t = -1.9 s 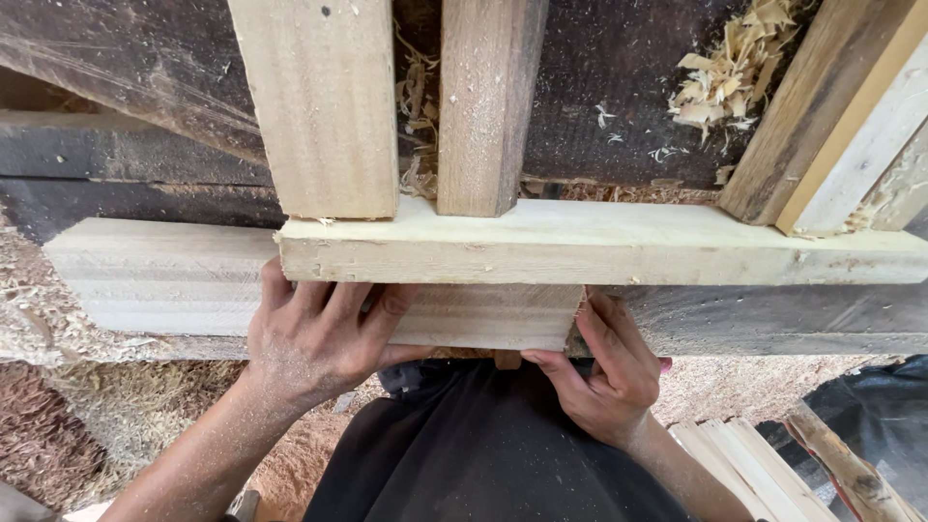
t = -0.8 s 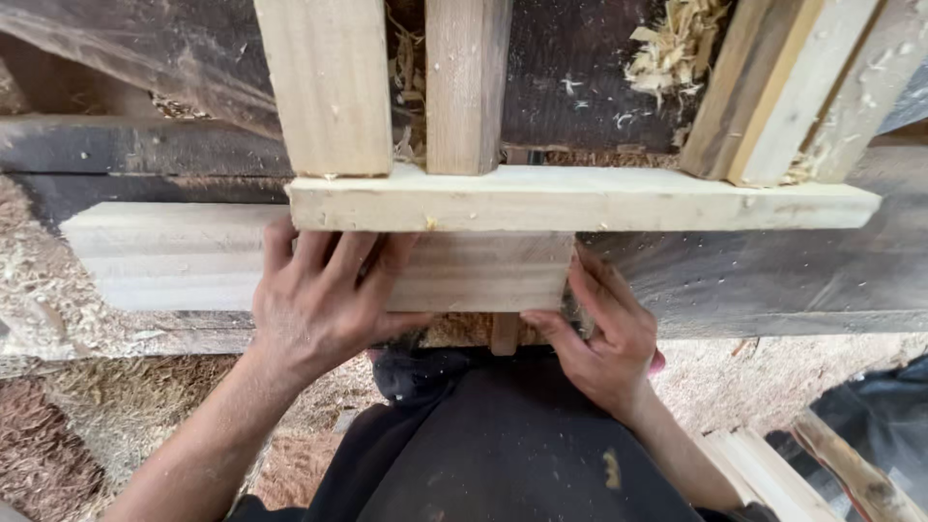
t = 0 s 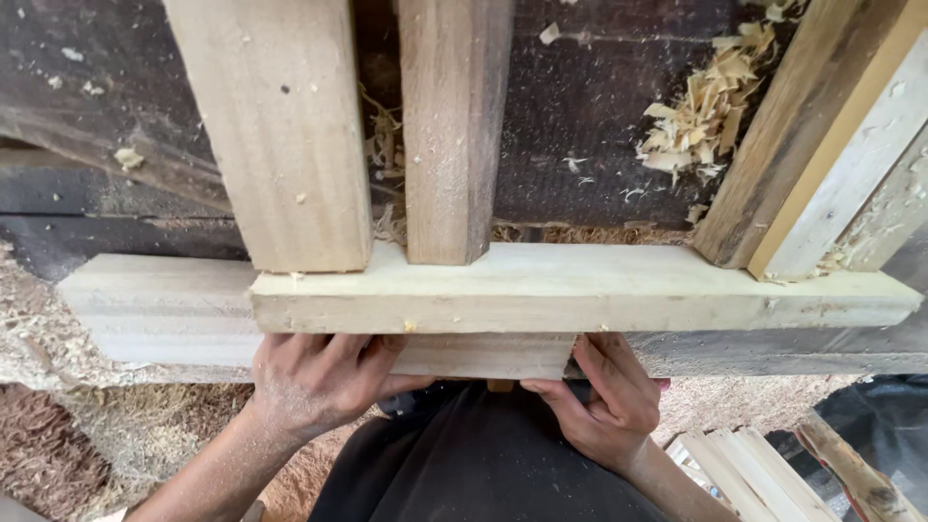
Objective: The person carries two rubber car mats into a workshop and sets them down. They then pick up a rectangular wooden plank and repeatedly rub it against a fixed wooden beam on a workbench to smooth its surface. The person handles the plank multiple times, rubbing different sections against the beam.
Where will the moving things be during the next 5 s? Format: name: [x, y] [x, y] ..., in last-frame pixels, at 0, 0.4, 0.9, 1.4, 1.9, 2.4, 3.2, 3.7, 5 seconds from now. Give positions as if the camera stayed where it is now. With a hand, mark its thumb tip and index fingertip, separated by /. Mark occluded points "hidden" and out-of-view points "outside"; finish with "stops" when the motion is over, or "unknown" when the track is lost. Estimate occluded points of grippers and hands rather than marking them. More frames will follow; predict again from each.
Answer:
pale wooden plank with a slot: [326, 331] [326, 329] [323, 319] [342, 331] [338, 332] [328, 329] [344, 327] [341, 341] [364, 331]
left hand: [426, 379]/[403, 321] [432, 374]/[407, 314] [432, 361]/[403, 292] [436, 395]/[422, 303] [403, 377]/[372, 296] [401, 377]/[366, 306] [404, 371]/[370, 280] [410, 380]/[380, 311] [424, 379]/[386, 302]
right hand: [527, 381]/[570, 332] [533, 384]/[580, 333] [536, 368]/[582, 314] [573, 412]/[591, 341] [642, 371]/[630, 312] [616, 367]/[634, 338] [624, 347]/[629, 300] [645, 370]/[674, 335] [657, 357]/[646, 330]

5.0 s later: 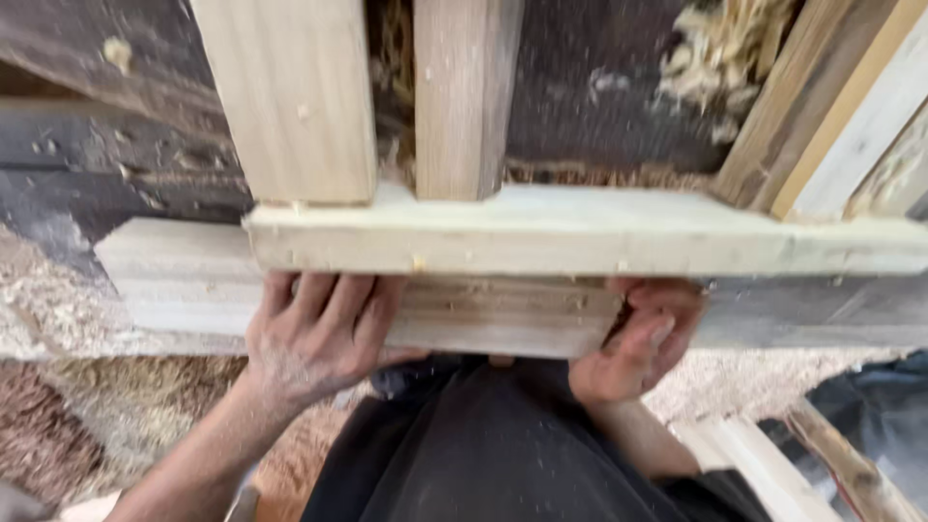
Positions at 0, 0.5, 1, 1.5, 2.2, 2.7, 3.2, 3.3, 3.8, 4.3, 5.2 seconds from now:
pale wooden plank with a slot: [362, 297] [354, 306] [363, 295] [386, 304] [376, 306] [397, 298] [397, 304] [394, 305] [416, 299] [416, 311] [436, 307]
left hand: [424, 349]/[385, 270] [423, 346]/[385, 277] [432, 328]/[393, 253] [440, 352]/[407, 272] [447, 333]/[405, 263] [459, 354]/[426, 263] [453, 334]/[412, 273] [456, 335]/[410, 273] [468, 342]/[433, 250] [468, 342]/[433, 281] [474, 365]/[435, 270]
right hand: [661, 320]/[649, 296] [630, 333]/[678, 310] [625, 272]/[695, 256] [688, 314]/[673, 285] [628, 273]/[691, 253] [690, 310]/[679, 291] [667, 335]/[708, 302] [660, 326]/[707, 297] [706, 308]/[686, 294] [726, 311]/[765, 270] [728, 315]/[710, 302]

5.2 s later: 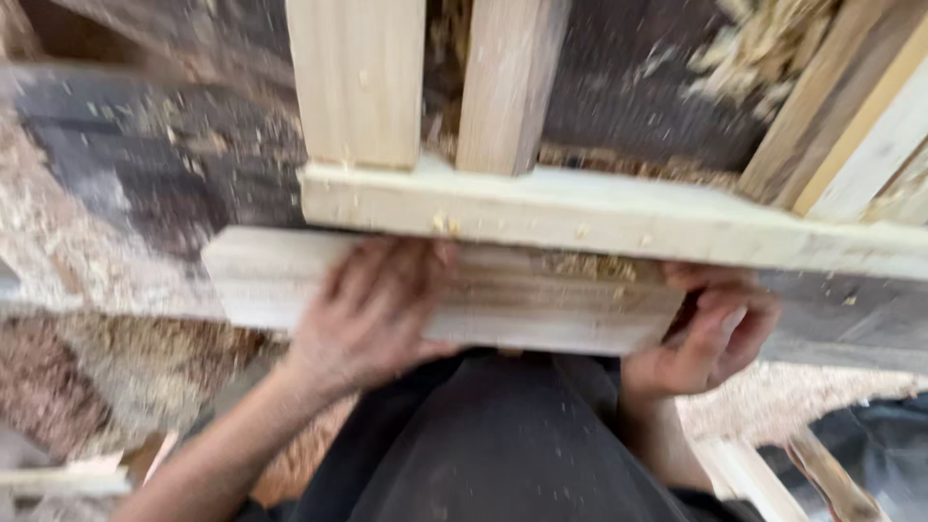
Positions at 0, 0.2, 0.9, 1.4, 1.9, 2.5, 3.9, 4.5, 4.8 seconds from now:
pale wooden plank with a slot: [444, 293] [447, 292] [449, 295] [443, 301] [450, 277] [446, 272] [427, 272] [400, 260] [386, 261]
left hand: [476, 353]/[446, 256] [454, 333]/[417, 232] [449, 334]/[410, 246] [442, 329]/[402, 242] [448, 319]/[397, 223] [440, 315]/[399, 214] [425, 316]/[394, 212] [398, 328]/[340, 214] [393, 327]/[333, 216]
right hand: [729, 322]/[713, 308] [746, 314]/[721, 298] [709, 316]/[771, 292] [685, 301]/[771, 297] [730, 300]/[710, 295] [707, 324]/[713, 287] [718, 310]/[752, 262] [635, 321]/[628, 299] [663, 296]/[652, 253]

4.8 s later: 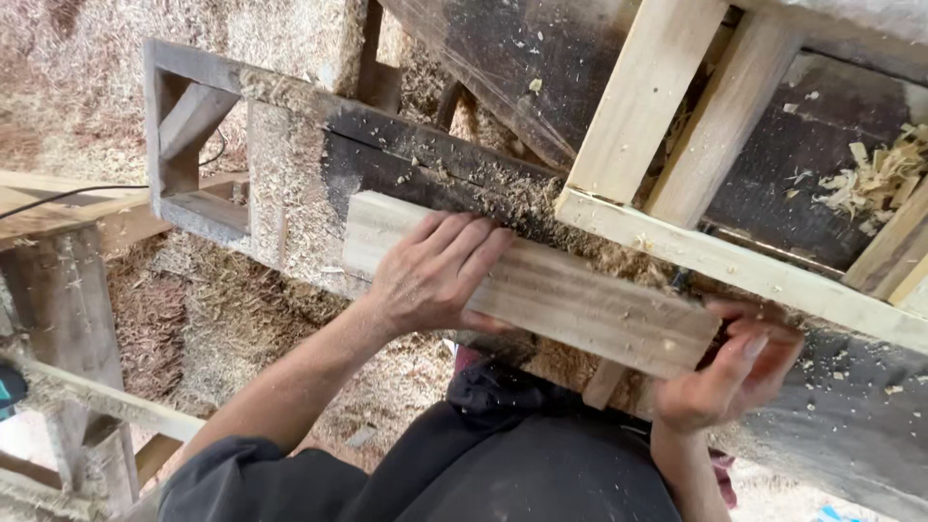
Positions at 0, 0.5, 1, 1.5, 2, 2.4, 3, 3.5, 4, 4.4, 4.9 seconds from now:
pale wooden plank with a slot: [525, 286] [549, 295] [563, 302] [490, 254] [482, 266] [545, 297] [488, 267] [512, 272] [557, 276] [524, 296] [472, 399]
left hand: [505, 344]/[495, 243] [527, 345]/[521, 238] [578, 369]/[573, 271] [516, 330]/[529, 241] [531, 333]/[526, 245] [589, 354]/[580, 276] [528, 335]/[524, 244] [546, 342]/[558, 242] [585, 353]/[593, 247] [547, 350]/[559, 288] [466, 385]/[452, 389]
right hand: [756, 361]/[748, 329] [787, 346]/[776, 327] [808, 378]/[806, 355] [722, 347]/[735, 314] [737, 361]/[784, 335] [746, 367]/[826, 370] [719, 344]/[765, 311] [759, 340]/[777, 310] [819, 341]/[815, 321] [679, 380]/[714, 365] [608, 482]/[623, 476]

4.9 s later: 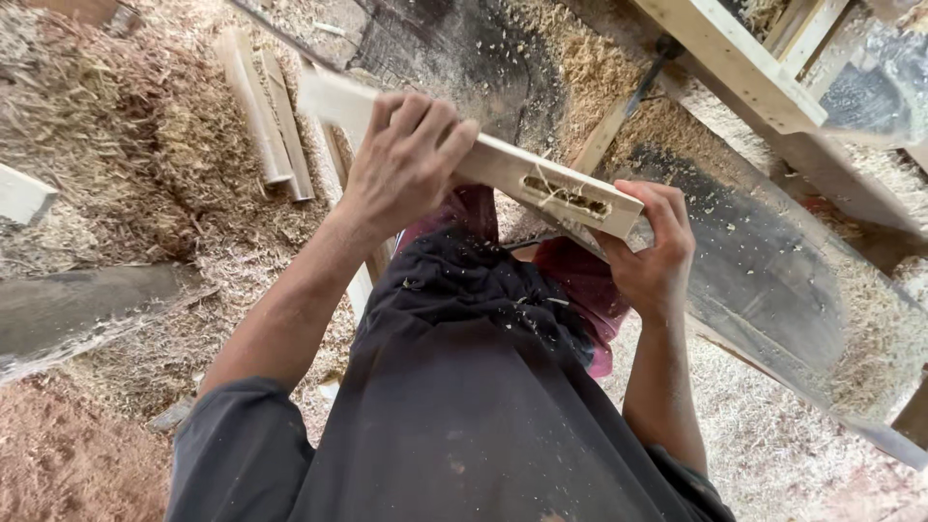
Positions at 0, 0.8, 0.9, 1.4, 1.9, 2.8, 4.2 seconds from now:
pale wooden plank with a slot: [471, 155] [270, 211] [251, 209] [229, 187] stops
pale rectangular wooden plank: [255, 106] [255, 106] [255, 106] [255, 106] [244, 109] [270, 201] [567, 170]
left hand: [460, 154]/[466, 122] [287, 237]/[253, 243] [266, 226]/[233, 233] [300, 177]/[280, 173] [290, 173]/[262, 171] [271, 240]/[298, 219] [498, 191]/[551, 152]
right hand: [591, 221]/[619, 183] [532, 199]/[532, 183] [531, 196]/[530, 181] [528, 192]/[526, 180] [499, 169]/[505, 159] unknown

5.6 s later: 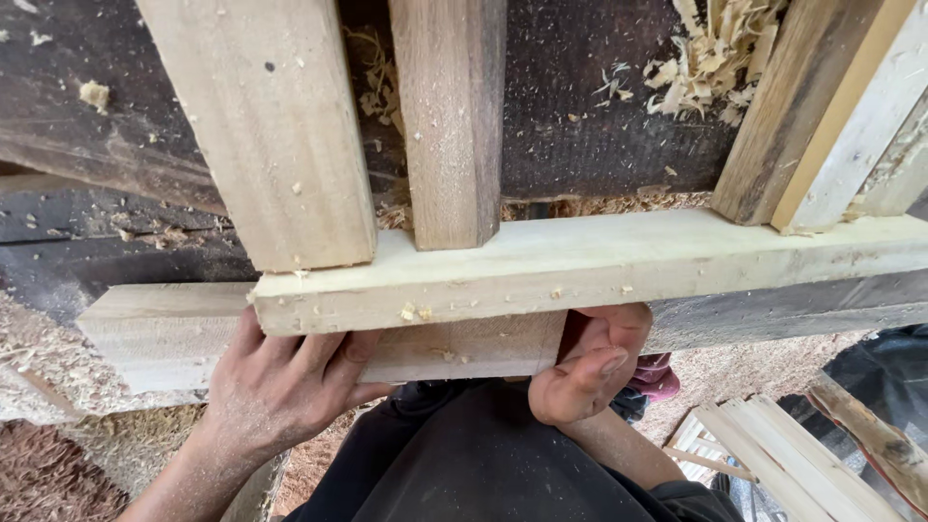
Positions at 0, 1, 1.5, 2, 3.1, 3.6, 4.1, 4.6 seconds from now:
pale rectangular wooden plank: [326, 341] [308, 346] [300, 337] [309, 338] [318, 351] [322, 344] [324, 344] [334, 337]
left hand: [385, 392]/[363, 320] [389, 382]/[353, 318] [387, 377]/[353, 304] [395, 369]/[358, 295] [422, 377]/[395, 308] [425, 379]/[402, 315] [434, 371]/[403, 313] [432, 367]/[397, 289]
right hand: [619, 359]/[599, 294] [608, 330]/[645, 281] [610, 329]/[648, 276] [630, 317]/[665, 269] [630, 330]/[632, 290] [628, 345]/[657, 284] [578, 315]/[656, 308] [588, 308]/[648, 290]

